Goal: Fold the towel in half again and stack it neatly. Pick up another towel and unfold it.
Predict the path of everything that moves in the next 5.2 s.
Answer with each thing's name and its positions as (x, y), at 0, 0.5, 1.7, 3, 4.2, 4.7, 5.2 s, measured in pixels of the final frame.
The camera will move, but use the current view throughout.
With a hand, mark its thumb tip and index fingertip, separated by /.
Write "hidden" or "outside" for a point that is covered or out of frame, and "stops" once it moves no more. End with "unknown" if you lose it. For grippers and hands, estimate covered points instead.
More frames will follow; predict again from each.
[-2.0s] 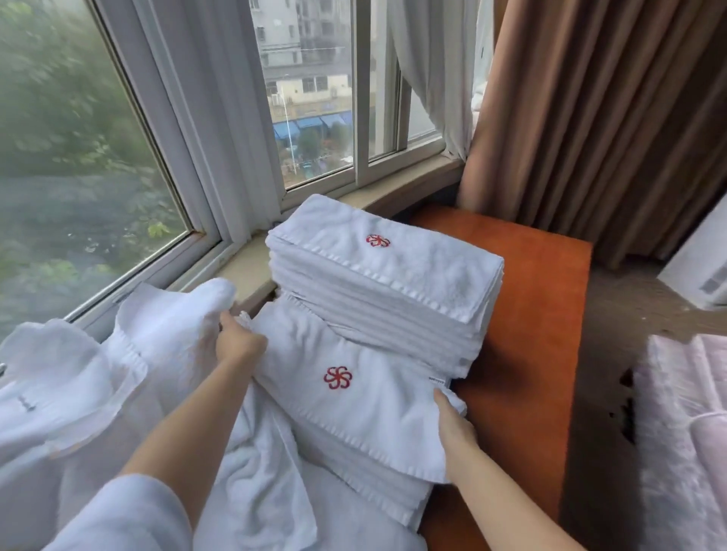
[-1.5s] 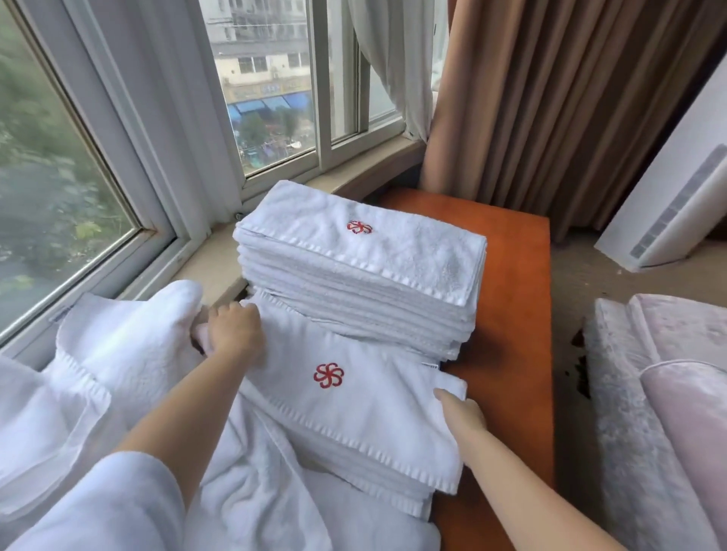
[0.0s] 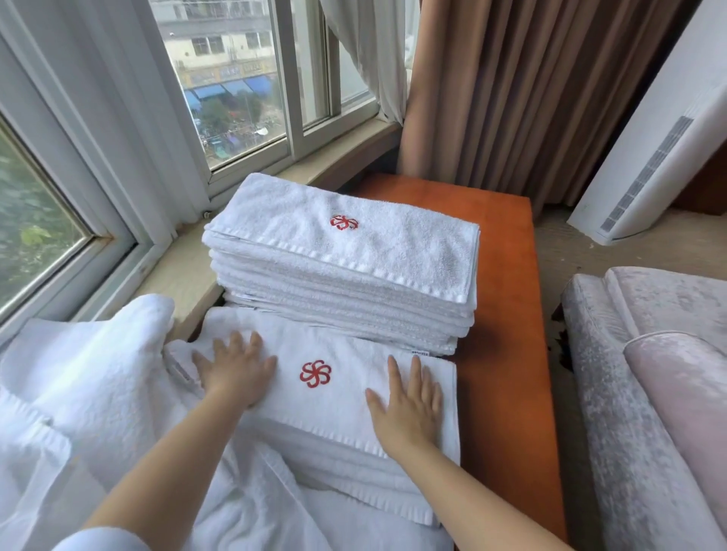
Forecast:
white towel with blue flower logo: (97, 375) (91, 366) (299, 397) (531, 377) (520, 351) (520, 299) (496, 228)
left hand: (271, 353)/(252, 330) (170, 337)/(176, 314) (271, 378)/(270, 384) (518, 366)/(497, 330) (509, 262)/(499, 275) (539, 243)/(535, 256) (505, 166)/(502, 178)
right hand: (371, 390)/(393, 357) (326, 384)/(333, 368) (377, 378)/(371, 380) (602, 317)/(606, 310) (578, 338)/(571, 340) (567, 275)/(564, 286) (539, 194)/(535, 205)

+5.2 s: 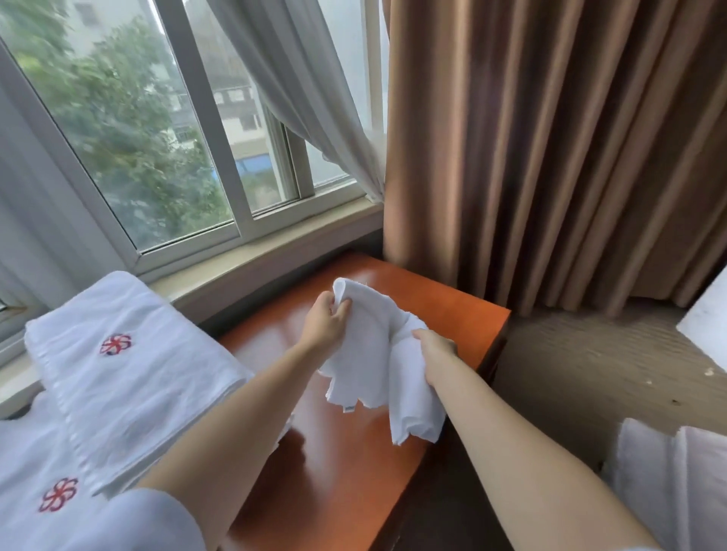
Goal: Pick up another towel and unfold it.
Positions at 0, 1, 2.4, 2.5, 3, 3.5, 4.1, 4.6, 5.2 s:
white towel with blue flower logo: (381, 358) (432, 304) (372, 289) (374, 286) (373, 290) (376, 286) (363, 279) (366, 298) (369, 296)
left hand: (345, 298)/(339, 312) (378, 265)/(383, 273) (378, 333)/(370, 345) (374, 333)/(366, 341) (380, 337)/(378, 349) (379, 338)/(380, 343) (332, 319)/(336, 315) (376, 352)/(364, 369) (381, 361)/(376, 368)
right hand: (412, 333)/(420, 342) (428, 278)/(429, 284) (388, 249)/(384, 253) (391, 249)/(387, 249) (394, 247)/(392, 250) (390, 250)/(386, 253) (365, 239)/(365, 239) (381, 254)/(378, 261) (385, 255)/(384, 258)

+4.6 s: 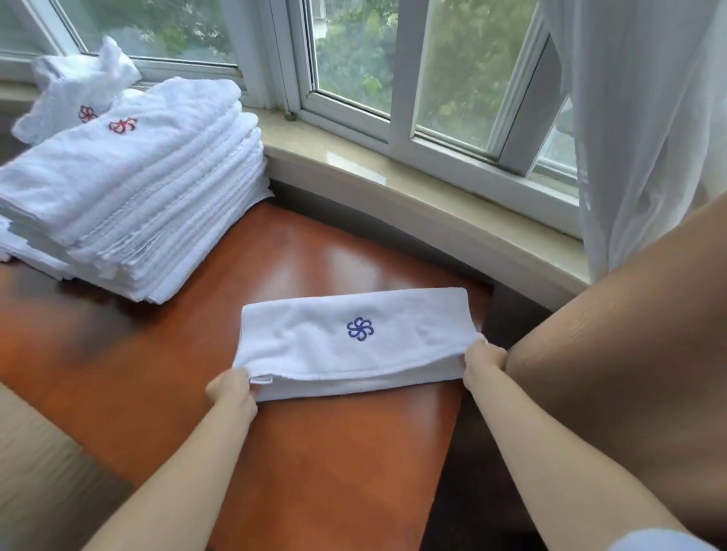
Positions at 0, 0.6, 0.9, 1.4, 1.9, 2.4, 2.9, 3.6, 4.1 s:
white towel with blue flower logo: (359, 341) (361, 343) (363, 344) (358, 359) (346, 339) (324, 282) (345, 382) (339, 383) (327, 388)
left hand: (251, 376)/(239, 367) (232, 386)/(234, 383) (248, 379)/(244, 379) (234, 402)/(229, 395) (181, 324)/(167, 328) (142, 296)/(132, 300) (218, 405)/(204, 414) (210, 357)/(207, 370) (232, 369)/(230, 361)
right hand: (479, 342)/(476, 342) (485, 351)/(487, 352) (483, 362)/(483, 365) (481, 377)/(482, 371) (491, 285)/(509, 284) (486, 258)/(499, 267) (456, 373)/(465, 382) (455, 338)/(453, 343) (413, 329)/(415, 311)

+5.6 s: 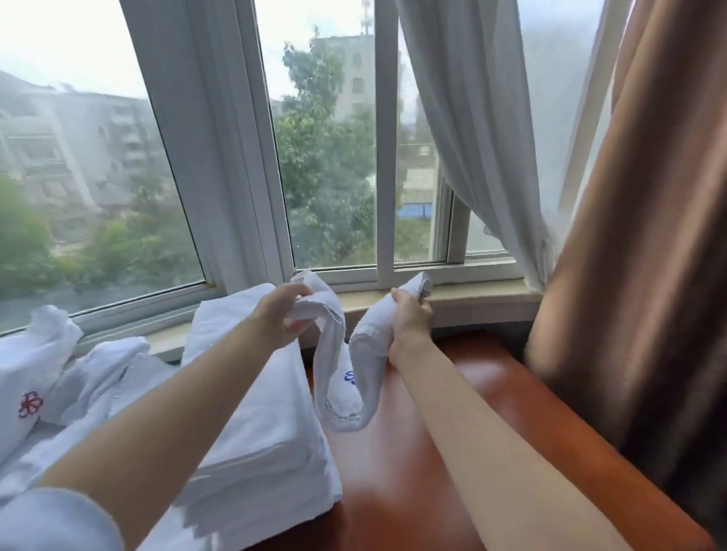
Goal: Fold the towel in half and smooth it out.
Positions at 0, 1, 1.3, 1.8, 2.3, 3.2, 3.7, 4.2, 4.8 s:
white towel with blue flower logo: (350, 364) (253, 357) (206, 365) (137, 413) (141, 445) (204, 450) (207, 458) (204, 452) (202, 399)
left hand: (313, 297)/(314, 290) (128, 288)/(137, 283) (93, 298)/(101, 290) (41, 344)/(33, 339) (78, 389)/(99, 380) (161, 357)/(180, 347) (167, 360)/(176, 362) (163, 394)/(183, 377) (125, 375)/(140, 374)
right hand: (388, 293)/(397, 291) (198, 276)/(222, 276) (119, 287)/(112, 292) (26, 353)/(40, 350) (56, 395)/(62, 393) (165, 544)/outside outside (139, 531)/(171, 534) (33, 471)/(79, 464)

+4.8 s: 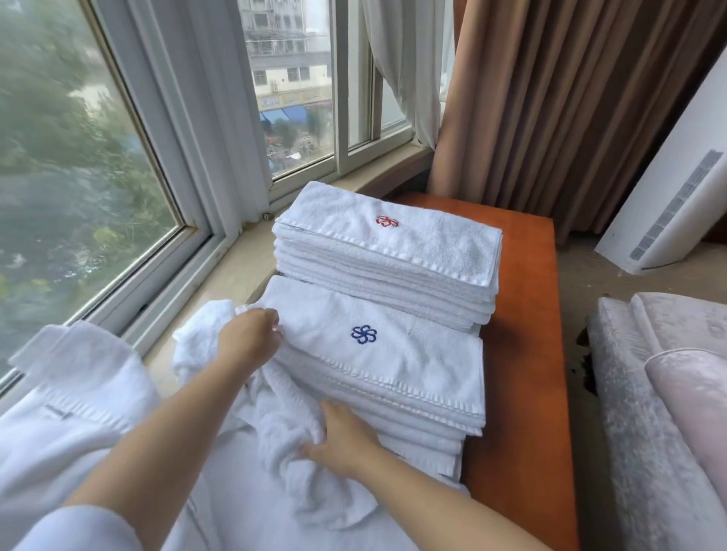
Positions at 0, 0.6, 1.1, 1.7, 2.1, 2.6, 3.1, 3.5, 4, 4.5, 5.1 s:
white hand towel with red flower logo: (273, 415) (317, 363) (321, 327) (364, 381) (390, 381) (536, 384) (533, 344) (502, 293) (493, 268) (487, 251) (415, 177)
left hand: (270, 326)/(273, 321) (268, 312)/(267, 307) (322, 247)/(322, 226) (338, 381)/(319, 357) (407, 316)/(407, 310) (589, 326)/(576, 317) (568, 274)/(562, 270) (522, 224)/(529, 227) (493, 204)/(502, 206) (484, 199)/(488, 202) (432, 166)/(418, 166)
right hand: (300, 444)/(314, 414) (388, 327)/(389, 330) (350, 297)/(352, 290) (417, 364)/(415, 345) (447, 347)/(458, 340) (608, 346)/(613, 344) (590, 294)/(600, 292) (545, 243)/(545, 245) (519, 216)/(522, 213) (500, 198)/(495, 209) (466, 145)/(454, 161)

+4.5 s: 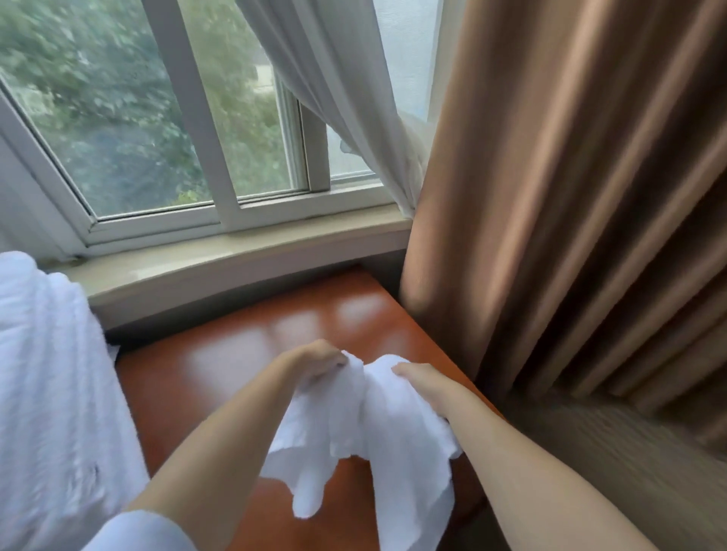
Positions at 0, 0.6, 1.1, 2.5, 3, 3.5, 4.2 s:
white hand towel with red flower logo: (369, 432) (338, 258) (396, 344) (417, 380) (456, 394) (433, 375) (333, 335)
left hand: (340, 363)/(339, 372) (255, 275)/(235, 266) (409, 394)/(403, 399) (454, 482)/(413, 507) (460, 517)/(469, 517) (397, 469)/(373, 468) (257, 328)/(219, 344)
right hand: (392, 370)/(400, 375) (369, 252)/(378, 265) (434, 376)/(421, 374) (478, 362)/(480, 375) (499, 364)/(493, 372) (471, 347)/(464, 343) (360, 264)/(364, 262)

